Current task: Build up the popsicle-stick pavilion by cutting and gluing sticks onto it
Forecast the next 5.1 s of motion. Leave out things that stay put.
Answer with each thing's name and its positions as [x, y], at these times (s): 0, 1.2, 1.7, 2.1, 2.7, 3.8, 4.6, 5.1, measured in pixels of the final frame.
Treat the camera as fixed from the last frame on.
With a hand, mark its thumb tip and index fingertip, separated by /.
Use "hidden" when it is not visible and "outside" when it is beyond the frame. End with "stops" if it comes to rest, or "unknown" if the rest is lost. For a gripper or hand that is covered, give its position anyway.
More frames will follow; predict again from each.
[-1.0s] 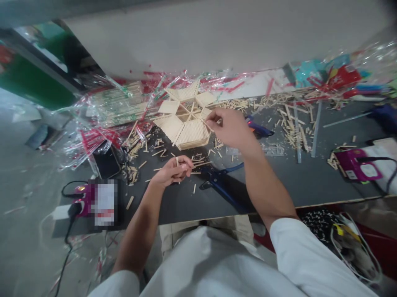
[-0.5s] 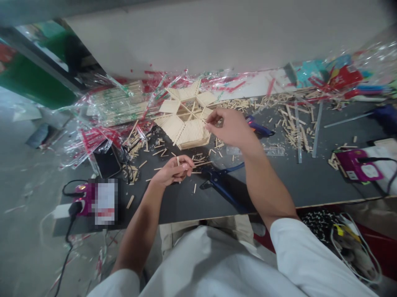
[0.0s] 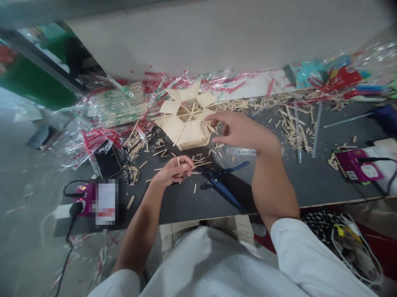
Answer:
short wooden stick: [178, 161] [180, 162] [180, 162] [181, 162] [182, 161] [190, 160] [205, 143] [208, 144]
left hand: [188, 166]/[191, 168] [193, 167]/[193, 169] [193, 165]/[194, 169] [194, 165]/[194, 168] [195, 165]/[195, 169] [196, 160]/[198, 165] [205, 140]/[214, 148] [205, 138]/[213, 145]
right hand: [211, 140]/[202, 123] [212, 136]/[205, 132] [210, 137]/[205, 133] [207, 131]/[204, 127] [204, 123]/[205, 128] [205, 126]/[205, 133] [205, 127]/[203, 131] [205, 130]/[202, 131]

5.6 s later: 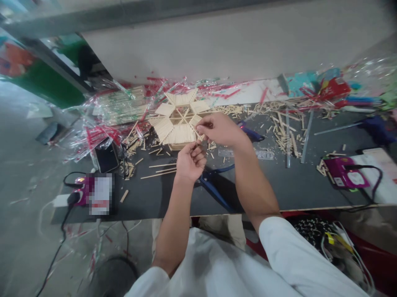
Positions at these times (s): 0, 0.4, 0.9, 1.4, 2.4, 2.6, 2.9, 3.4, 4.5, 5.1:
short wooden stick: [200, 139] [200, 140] [198, 141] [196, 144] [165, 180] [168, 181] [168, 183] [166, 180] [198, 140] [198, 141]
left hand: [198, 143]/[198, 144] [197, 142]/[198, 143] [197, 143]/[193, 148] [197, 148]/[196, 150] [171, 186]/[168, 186] [173, 186]/[174, 188] [172, 188]/[174, 190] [172, 188]/[174, 183] [201, 142]/[203, 149] [200, 144]/[201, 147]
right hand: [199, 129]/[196, 135] [200, 131]/[196, 133] [200, 131]/[197, 133] [202, 131]/[201, 133] [251, 183]/[249, 183] [248, 183]/[250, 187] [252, 183]/[249, 182] [253, 189]/[251, 189] [198, 128]/[196, 130] [197, 131]/[197, 131]

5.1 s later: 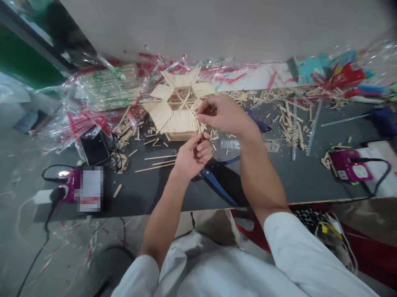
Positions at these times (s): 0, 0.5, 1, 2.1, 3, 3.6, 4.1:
blue cutting pliers: [213, 171] [213, 171] [213, 171] [213, 171] [213, 171] [214, 174] [221, 168]
short wooden stick: [201, 130] [202, 130] [202, 130] [201, 131] [201, 138] [195, 154] [191, 154]
left hand: [202, 134]/[205, 137] [201, 134]/[202, 139] [202, 133]/[201, 138] [200, 132]/[202, 134] [200, 141]/[203, 140] [198, 157]/[196, 155] [194, 158]/[192, 155]
right hand: [200, 119]/[200, 119] [202, 118]/[199, 119] [200, 121]/[199, 120] [203, 122]/[199, 119] [228, 119]/[227, 115] [217, 188]/[218, 163] [229, 180]/[227, 171]

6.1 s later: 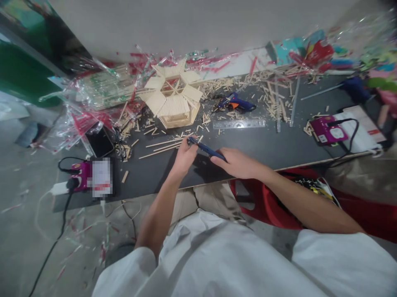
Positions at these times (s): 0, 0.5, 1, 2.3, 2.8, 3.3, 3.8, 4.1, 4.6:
blue cutting pliers: [208, 150] [208, 151] [212, 161] [216, 175] [217, 169] [219, 168] [215, 156] [215, 154] [206, 153]
short wooden stick: hidden [191, 140] hidden hidden [190, 164] [201, 155] [193, 125] [155, 97] [145, 105]
small cut wooden stick piece: hidden hidden hidden [212, 157] [212, 157] [207, 149] hidden hidden hidden
right hand: [210, 158]/[217, 163] [210, 157]/[217, 162] [215, 167]/[224, 176] [220, 180]/[231, 194] [223, 177]/[233, 184] [222, 174]/[233, 173] [219, 163]/[226, 149] [217, 162]/[224, 148] [207, 163]/[215, 145]

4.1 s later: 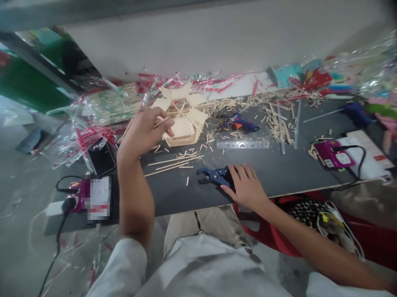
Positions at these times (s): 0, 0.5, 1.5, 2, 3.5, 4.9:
blue cutting pliers: [220, 177] [210, 175] [206, 174] stops
blue hot glue gun: [240, 123] [240, 123] [237, 121] hidden [212, 102] [213, 91]
short wooden stick: [161, 122] [151, 128] [152, 130] [150, 128] [156, 122] [153, 121]
left hand: [172, 124]/[171, 127] [163, 129]/[162, 131] [163, 133]/[161, 136] [164, 130]/[161, 134] [168, 122]/[167, 125] [164, 121]/[161, 124]
right hand: [221, 183]/[228, 168] [211, 184]/[219, 164] [233, 129]/[241, 120] unknown

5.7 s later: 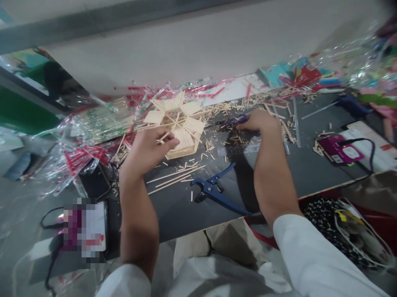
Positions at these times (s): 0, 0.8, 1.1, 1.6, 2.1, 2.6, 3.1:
blue hot glue gun: [236, 121] [244, 131] [244, 131] [244, 131] [244, 131] hidden hidden
short wooden stick: [164, 137] [165, 133] [168, 135] [171, 136] [180, 140] stops
left hand: [177, 141]/[173, 145] [182, 138]/[181, 143] [183, 138]/[183, 145] [183, 138]/[184, 144] [182, 143]/[184, 145] [181, 143]/[181, 143] [182, 141]/[180, 143]
right hand: [238, 127]/[244, 126] [180, 144]/[174, 137] [181, 140]/[180, 134] [184, 135]/[182, 131] [184, 139]/[183, 135] [180, 144]/[183, 133] [180, 142]/[185, 133]

